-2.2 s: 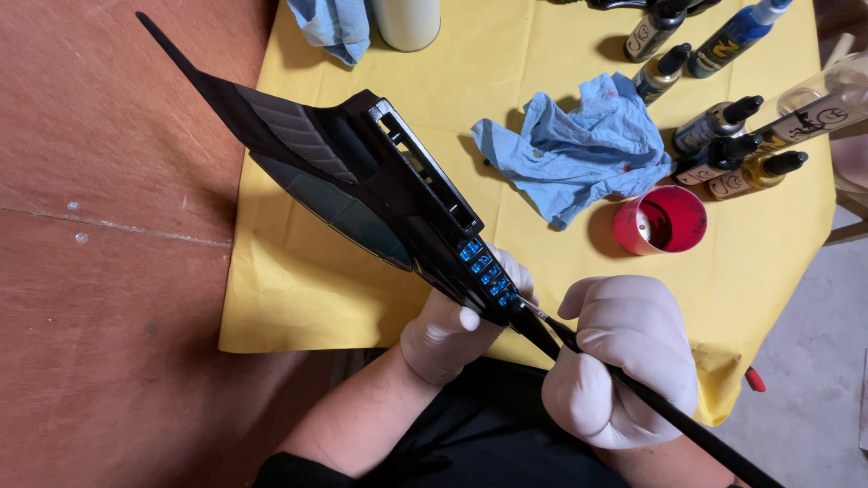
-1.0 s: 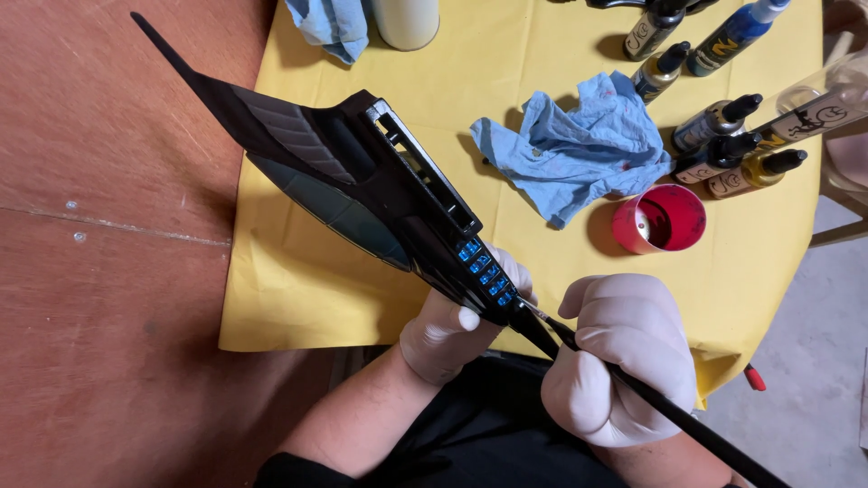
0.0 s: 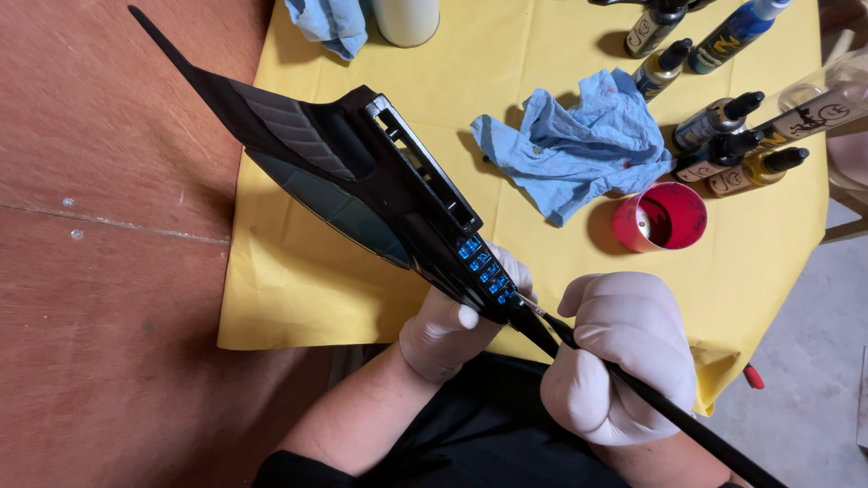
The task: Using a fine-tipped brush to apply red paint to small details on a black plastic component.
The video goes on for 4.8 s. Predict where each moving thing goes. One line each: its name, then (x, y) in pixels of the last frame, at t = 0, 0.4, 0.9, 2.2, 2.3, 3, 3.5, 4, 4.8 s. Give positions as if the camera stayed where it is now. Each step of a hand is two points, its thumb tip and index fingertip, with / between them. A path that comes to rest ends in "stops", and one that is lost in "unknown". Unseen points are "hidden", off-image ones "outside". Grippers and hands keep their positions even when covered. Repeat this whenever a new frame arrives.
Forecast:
black plastic model vehicle body with fins and blue details: (392, 207) (393, 208) (395, 206) (394, 202) (393, 204) (375, 211) stops
fine-tipped black paintbrush: (647, 393) (647, 394) (710, 405) (723, 391) (695, 402) (575, 394) (573, 390) stops
left hand: (476, 317)/(494, 288) (475, 317)/(495, 288) (477, 318)/(497, 282) (462, 310)/(485, 252) (466, 310)/(486, 255) (456, 325)/(483, 264) stops
right hand: (577, 347)/(589, 337) (577, 347)/(590, 337) (684, 369)/(670, 369) (663, 357)/(684, 340) (631, 365)/(647, 349) (565, 402)/(581, 390) (556, 411)/(571, 384) (550, 407)/(568, 375) (550, 407)/(566, 375)

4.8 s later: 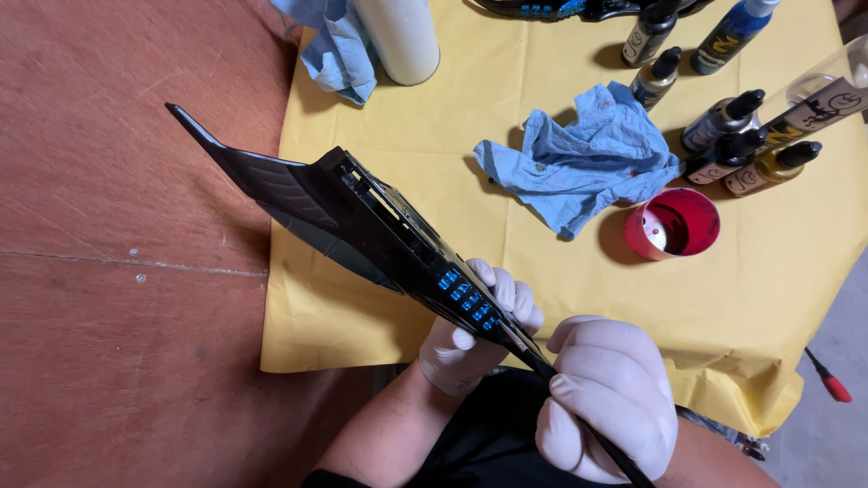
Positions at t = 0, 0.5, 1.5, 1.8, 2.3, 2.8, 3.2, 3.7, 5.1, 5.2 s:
black plastic model vehicle body with fins and blue details: (382, 240) (381, 241) (395, 247) (410, 231) (549, 322) (606, 389) outside (486, 451) (512, 336) (522, 341)
fine-tipped black paintbrush: (568, 394) (568, 396) (700, 411) (850, 407) outside outside hidden outside outside outside
left hand: (462, 340)/(488, 283) (464, 341)/(487, 282) (465, 349)/(494, 290) (472, 366)/(502, 330) (454, 464)/(520, 385) (438, 422)/(510, 402) (378, 326)/(396, 271) (251, 399)/(210, 349) (390, 264)/(412, 227) (403, 269)/(425, 231)
right hand: (545, 418)/(563, 386) (548, 413)/(564, 387) (670, 403)/(677, 376) (751, 393)/(794, 388) outside outside outside outside (835, 285)/(839, 272) (811, 266)/(802, 257)

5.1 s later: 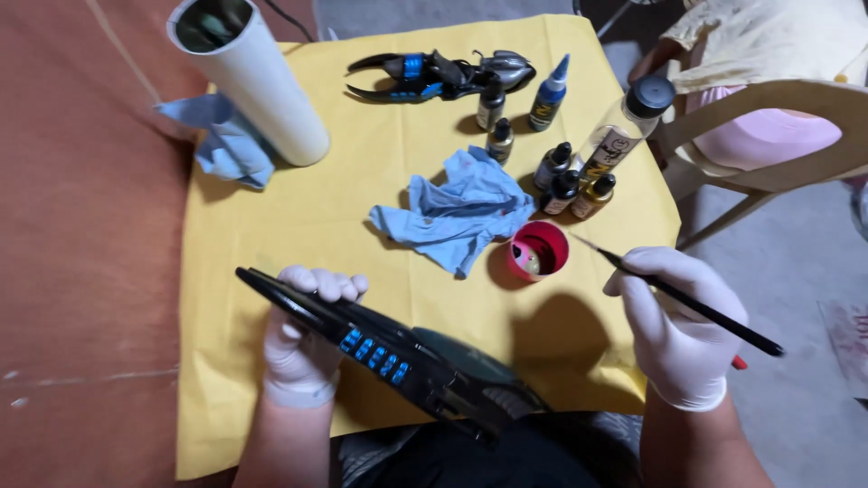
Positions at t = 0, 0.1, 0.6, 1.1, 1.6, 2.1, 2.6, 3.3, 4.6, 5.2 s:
black plastic model vehicle body with fins and blue details: (414, 369) (421, 371) (437, 367) (443, 364) (421, 366) (414, 361) (410, 361) (403, 365) stops
fine-tipped black paintbrush: (678, 294) (663, 282) (588, 259) (579, 257) (592, 366) (536, 388) (496, 422) (492, 417) (479, 423) (470, 420)
left hand: (291, 326)/(311, 290) (302, 328)/(323, 291) (330, 314)/(340, 294) (336, 320)/(344, 295) (332, 331)/(339, 297) (333, 336)/(342, 298) (332, 337)/(342, 299) (329, 345)/(344, 307) stops
right hand: (633, 276)/(631, 266) (617, 265)/(609, 260) (562, 251)/(559, 245) (554, 252)/(551, 245) (576, 357)/(590, 356) (491, 387)/(494, 371) (453, 410)/(462, 391) (452, 412)/(459, 389) (439, 409)/(448, 390) (426, 401)/(431, 385)

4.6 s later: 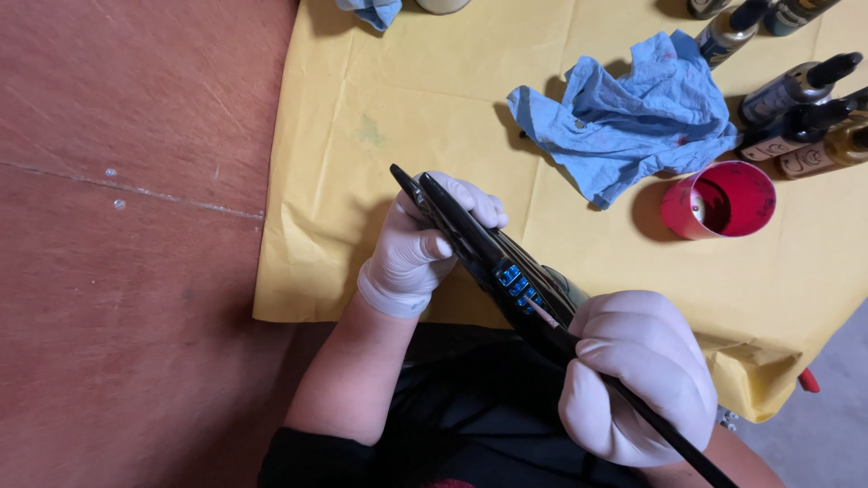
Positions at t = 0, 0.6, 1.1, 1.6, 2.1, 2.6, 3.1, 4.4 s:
right hand: (575, 365)/(595, 348) (560, 350)/(575, 334) (558, 348)/(569, 332) (557, 348)/(569, 332) (557, 348)/(568, 332) (557, 349)/(568, 329) (577, 365)/(596, 344) (565, 356)/(574, 339)

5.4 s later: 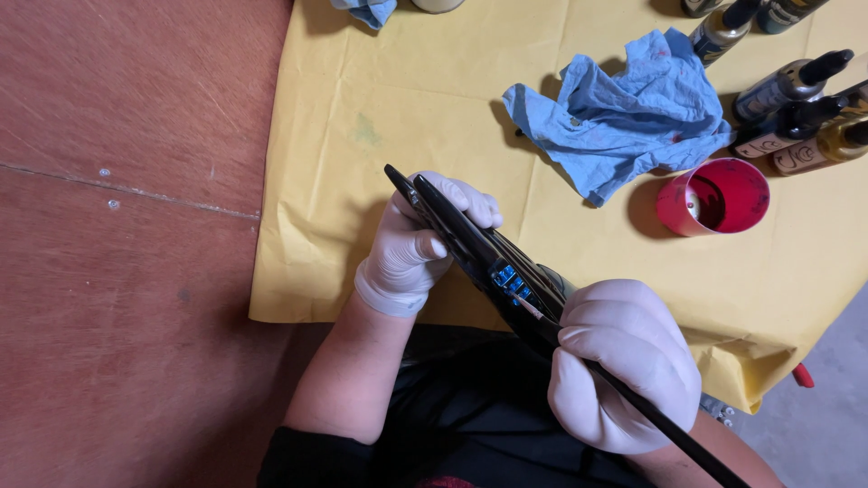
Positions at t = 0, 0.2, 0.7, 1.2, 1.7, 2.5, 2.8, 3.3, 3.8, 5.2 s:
black plastic model vehicle body with fins and blue details: (523, 293) (523, 293) (523, 292) (523, 292) (522, 291) (539, 302) (548, 305) (545, 298) (541, 299) (523, 287)
fine-tipped black paintbrush: (628, 393) (628, 394) (624, 394) (627, 394) (623, 393) outside (824, 211) (804, 208) (793, 313) (696, 393)
left hand: (441, 247)/(462, 206) (442, 248)/(463, 207) (440, 247)/(463, 208) (440, 247)/(463, 206) (441, 248)/(463, 207) (445, 249)/(459, 206) (438, 242)/(453, 206) (445, 236)/(456, 197) (440, 239)/(456, 199) (457, 215)/(458, 177)
right hand: (561, 351)/(570, 336) (562, 351)/(571, 336) (560, 347)/(570, 337) (564, 351)/(573, 338) (561, 351)/(571, 337) (864, 240)/outside (774, 197)/(774, 190) (743, 194)/(747, 184) (780, 372)/(794, 333) (648, 354)/(652, 335)

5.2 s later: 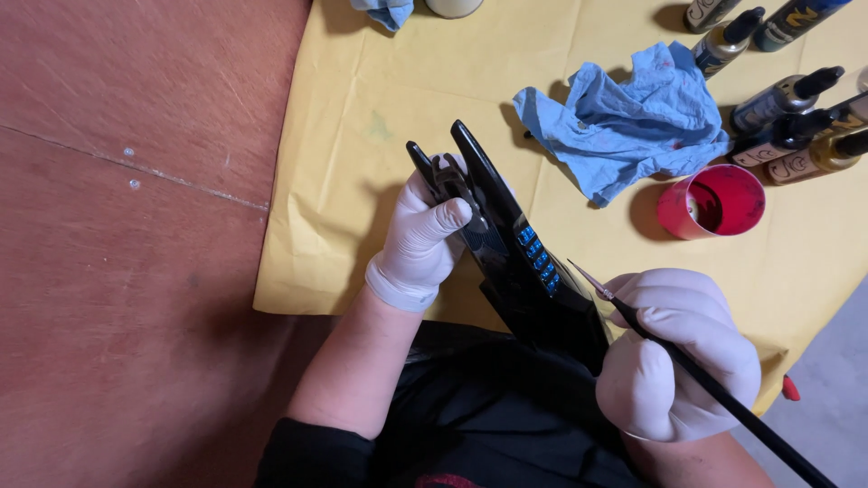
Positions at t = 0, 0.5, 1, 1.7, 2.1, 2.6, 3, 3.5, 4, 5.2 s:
fine-tipped black paintbrush: (698, 374) (707, 370) (652, 396) (657, 389) stops
left hand: (467, 206)/(469, 170) (469, 203)/(466, 168) (457, 222)/(472, 186) (456, 228)/(468, 191) stops
right hand: (652, 338)/(656, 320) (645, 325)/(644, 309) (599, 359)/(608, 336) (588, 353)/(587, 326) (585, 349)/(581, 322) stops

